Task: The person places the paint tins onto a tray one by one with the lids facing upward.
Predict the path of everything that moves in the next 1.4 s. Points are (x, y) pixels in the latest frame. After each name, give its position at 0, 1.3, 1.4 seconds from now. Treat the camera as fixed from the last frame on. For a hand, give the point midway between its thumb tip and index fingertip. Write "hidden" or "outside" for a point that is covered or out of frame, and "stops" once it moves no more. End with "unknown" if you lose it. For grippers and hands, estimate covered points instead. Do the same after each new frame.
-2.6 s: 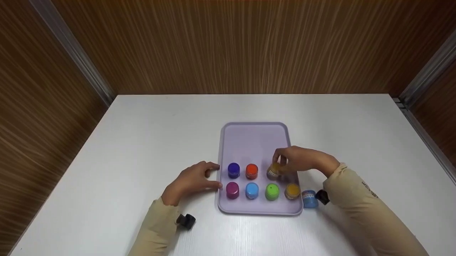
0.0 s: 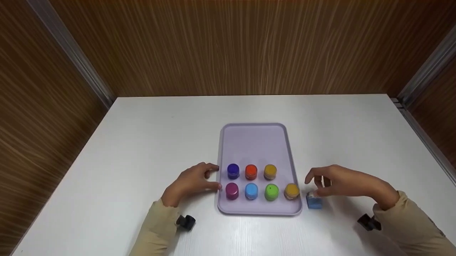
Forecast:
right hand: (314, 189) (326, 201) (326, 201)

